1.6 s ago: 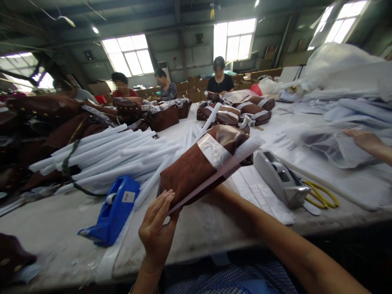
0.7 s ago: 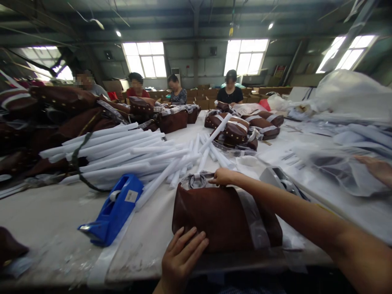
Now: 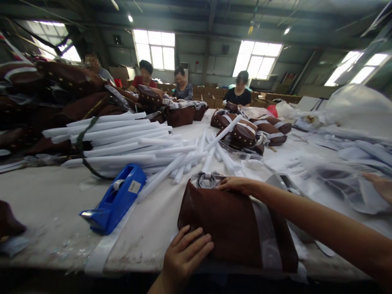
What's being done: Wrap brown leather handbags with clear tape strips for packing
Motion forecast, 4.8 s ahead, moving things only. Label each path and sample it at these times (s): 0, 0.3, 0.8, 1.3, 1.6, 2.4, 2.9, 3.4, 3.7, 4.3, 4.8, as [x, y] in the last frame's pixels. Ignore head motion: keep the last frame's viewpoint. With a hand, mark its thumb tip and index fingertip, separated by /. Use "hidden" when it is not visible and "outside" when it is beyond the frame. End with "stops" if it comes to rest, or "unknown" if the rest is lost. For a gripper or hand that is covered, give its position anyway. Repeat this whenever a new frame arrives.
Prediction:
brown leather handbag: [234, 223] [235, 224] [234, 221] [233, 221] [233, 218] [236, 214] [235, 206] stops
translucent white wrapping strip: [208, 181] [209, 182] [202, 180] [196, 190] [197, 218] [211, 209] [212, 205] [217, 201] [219, 202] [215, 202] [215, 208]
left hand: [202, 250]/[213, 245] [202, 249]/[213, 244] [203, 248]/[213, 244] [204, 249]/[214, 242] [205, 248]/[214, 241] [202, 237]/[207, 231] [202, 235]/[216, 226] [208, 230]/[221, 217] [210, 230]/[223, 217] [209, 236]/[218, 226] [205, 241]/[217, 234]
right hand: [214, 191]/[218, 192] [214, 190]/[214, 193] [207, 188]/[198, 179] [204, 199]/[202, 199] [206, 213]/[197, 205] [222, 225]/[210, 223] [253, 279]/[245, 269] [247, 278]/[235, 270] [230, 287]/[219, 280] [231, 249]/[221, 239] [237, 275]/[223, 268]

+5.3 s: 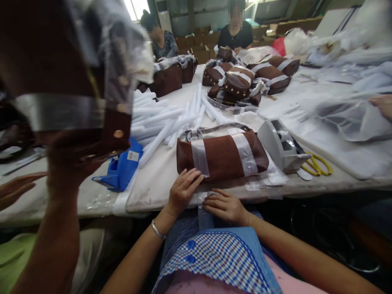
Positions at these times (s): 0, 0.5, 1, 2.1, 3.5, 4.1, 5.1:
small piece of clear tape: hidden hidden hidden hidden [305, 166] [304, 170] [191, 145]
left hand: [195, 184]/[205, 176] [196, 183]/[204, 175] [196, 186]/[202, 180] [198, 173]/[203, 163] [199, 170]/[203, 155] [197, 168]/[194, 152] [195, 170]/[186, 151]
right hand: [212, 210]/[206, 209] [214, 209]/[206, 208] [211, 172]/[203, 172] [204, 158]/[209, 156] [318, 164]/[310, 166] [311, 172]/[307, 170] [198, 159]/[197, 150]

